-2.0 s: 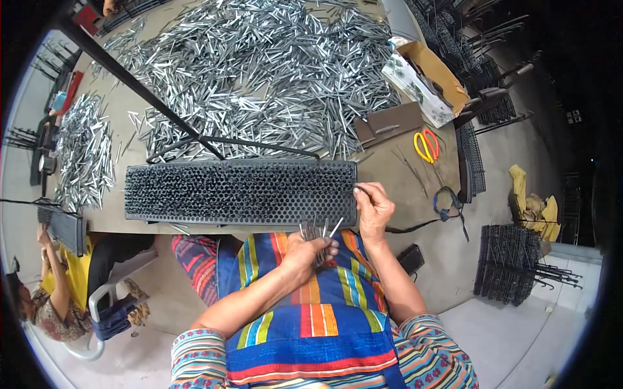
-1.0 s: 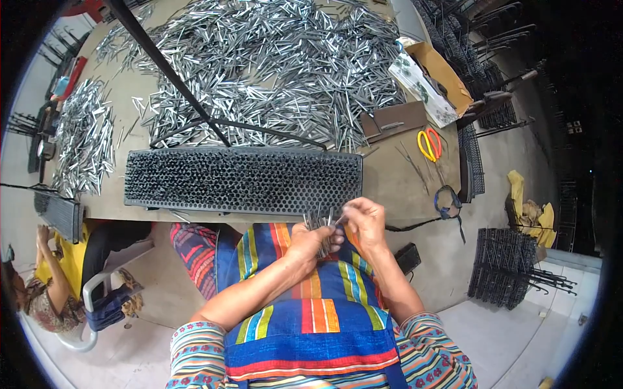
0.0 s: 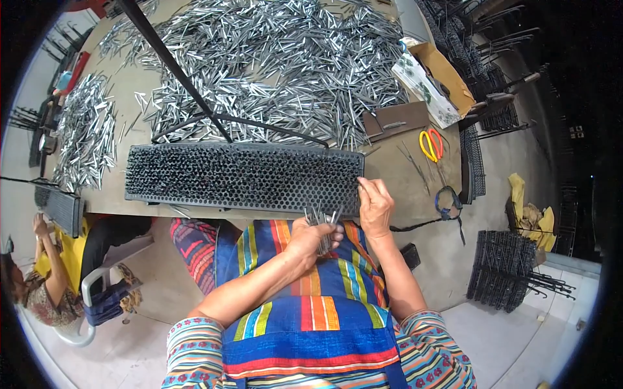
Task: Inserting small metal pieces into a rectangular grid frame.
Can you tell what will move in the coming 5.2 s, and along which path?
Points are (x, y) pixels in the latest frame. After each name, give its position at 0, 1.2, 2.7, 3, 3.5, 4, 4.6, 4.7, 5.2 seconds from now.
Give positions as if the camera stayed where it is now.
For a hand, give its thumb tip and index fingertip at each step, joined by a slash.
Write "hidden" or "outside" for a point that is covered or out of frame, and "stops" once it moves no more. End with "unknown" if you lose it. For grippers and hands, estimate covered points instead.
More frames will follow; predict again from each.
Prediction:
bunch of small metal pieces: (322, 229) (294, 239) (291, 239) (296, 239) (301, 243) (297, 231) (296, 228) (300, 236) (301, 248)
left hand: (334, 227)/(335, 223) (307, 237)/(310, 234) (305, 238)/(308, 232) (309, 241)/(312, 236) (309, 254)/(313, 246) (308, 234)/(312, 231) (308, 236)/(310, 229) (312, 246)/(316, 234) (310, 257)/(311, 254)
right hand: (363, 190)/(363, 180) (318, 186)/(320, 182) (303, 181)/(301, 176) (299, 216)/(298, 215) (316, 176)/(318, 174) (313, 181)/(311, 174) (311, 178)/(310, 172) (313, 183)/(310, 178) (310, 185)/(308, 181)

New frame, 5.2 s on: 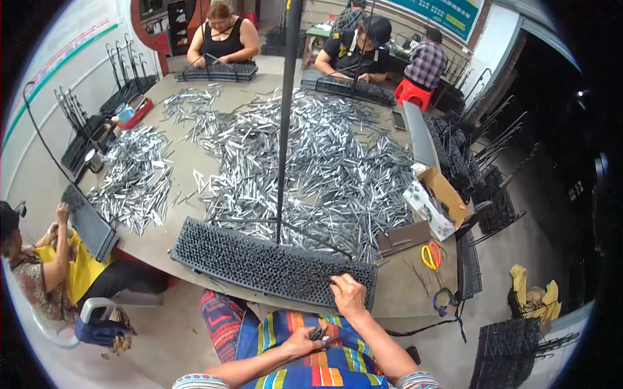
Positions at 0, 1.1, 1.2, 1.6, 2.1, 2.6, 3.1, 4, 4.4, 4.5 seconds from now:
bunch of small metal pieces: (318, 335) (324, 314) (324, 315) (324, 320) (317, 318) stops
left hand: (325, 342)/(326, 340) (332, 318)/(335, 317) (333, 318)/(336, 317) (331, 322)/(334, 321) (325, 318)/(328, 315) (327, 316)/(328, 313) stops
right hand: (334, 285)/(333, 282) (337, 309)/(337, 309) (338, 309)/(339, 309) (337, 315)/(337, 315) (355, 285)/(354, 284) (348, 284)/(347, 282) (345, 285)/(345, 281) (343, 285)/(344, 281) (340, 296)/(340, 291) (337, 301)/(337, 297)

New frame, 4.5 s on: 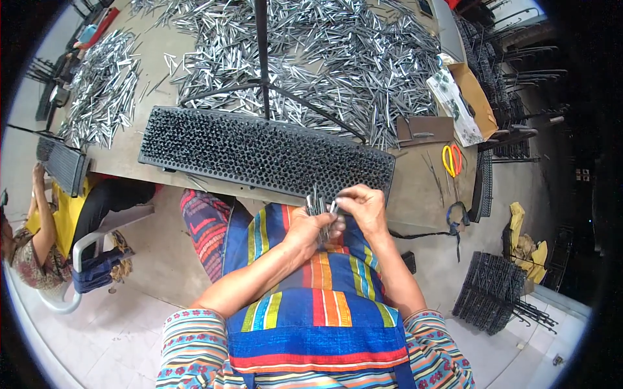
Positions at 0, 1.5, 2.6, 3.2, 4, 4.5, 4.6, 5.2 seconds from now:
bunch of small metal pieces: (320, 214) (324, 233) (316, 230) (320, 238) (316, 218) (317, 222) (319, 223) (323, 239)
left hand: (334, 215)/(335, 211) (338, 242)/(343, 235) (326, 239)/(330, 235) (327, 247)/(333, 243) (329, 221)/(334, 218) (331, 227)/(336, 226) (333, 229)/(337, 229) (329, 249)/(334, 245)
right hand: (343, 198)/(343, 193) (332, 207)/(332, 201) (331, 185)/(330, 179) (347, 174)/(348, 176) (334, 209)/(333, 208) (337, 208)/(337, 202) (338, 208)/(337, 204) (352, 179)/(353, 175)

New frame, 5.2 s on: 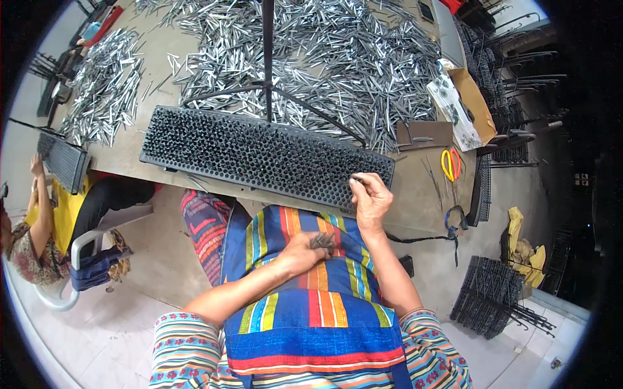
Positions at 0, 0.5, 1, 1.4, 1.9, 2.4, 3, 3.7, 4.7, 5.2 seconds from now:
bunch of small metal pieces: (322, 241) (308, 230) (314, 214) (320, 221) (321, 216) (333, 213) (336, 218) (334, 215) (334, 223) (329, 231)
left hand: (328, 251)/(333, 247) (316, 236)/(320, 233) (328, 218)/(331, 214) (332, 221)/(335, 219) (331, 218)/(334, 215) (345, 218)/(347, 213) (349, 224)/(353, 219) (346, 217)/(347, 213) (344, 232)/(349, 227) (336, 243)/(344, 235)
right hand: (352, 182)/(353, 178) (347, 182)/(349, 178) (331, 213)/(329, 213) (335, 215)/(333, 214) (364, 197)/(362, 198) (359, 184)/(361, 177) (355, 204)/(355, 199) (364, 184)/(365, 180) (373, 194)/(374, 192) (372, 186)/(374, 183)

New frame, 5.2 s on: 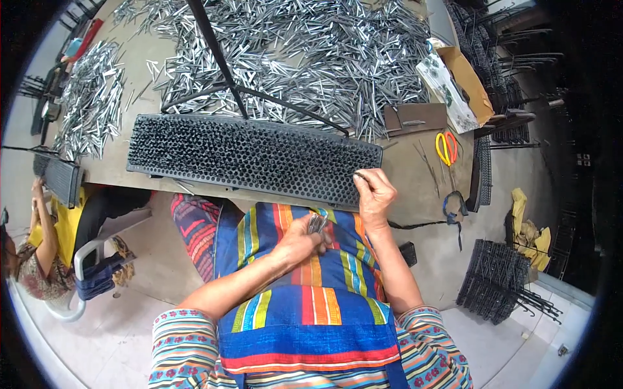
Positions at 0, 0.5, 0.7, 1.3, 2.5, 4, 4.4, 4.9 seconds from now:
bunch of small metal pieces: (317, 226) (320, 217) (323, 215) (323, 218) (319, 222) (329, 215) (330, 214) (329, 222)
left hand: (325, 238)/(332, 230) (329, 221)/(334, 216) (336, 221)/(340, 216) (338, 219)/(341, 216) (328, 227)/(333, 222) (343, 215)/(344, 209) (347, 214)/(348, 210) (337, 230)/(340, 224)
right hand: (359, 177)/(361, 173) (345, 197)/(345, 193) (340, 205)/(341, 203) (339, 210)/(340, 208) (371, 185)/(371, 183) (365, 185)/(366, 179) (370, 198)/(372, 194) (378, 177)/(381, 176)

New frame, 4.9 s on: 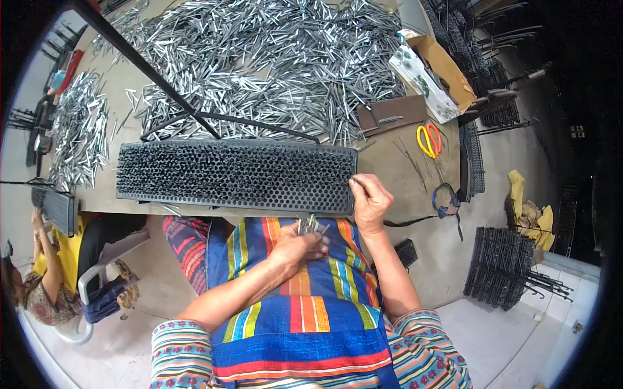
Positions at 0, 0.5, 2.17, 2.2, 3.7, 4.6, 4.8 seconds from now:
bunch of small metal pieces: (311, 230) (320, 222) (296, 236) (294, 234) (295, 231) (295, 223) (290, 223)
left hand: (319, 237)/(322, 232) (330, 224)/(334, 218) (303, 246)/(310, 232) (302, 244)/(309, 230) (307, 235)/(307, 226) (303, 222)/(305, 217) (302, 225)/(305, 220)
right hand: (355, 180)/(357, 178) (341, 212)/(340, 207) (355, 189)/(355, 182) (355, 190)/(356, 182) (312, 224)/(312, 226) (314, 205)/(313, 204) (305, 210)/(305, 210)

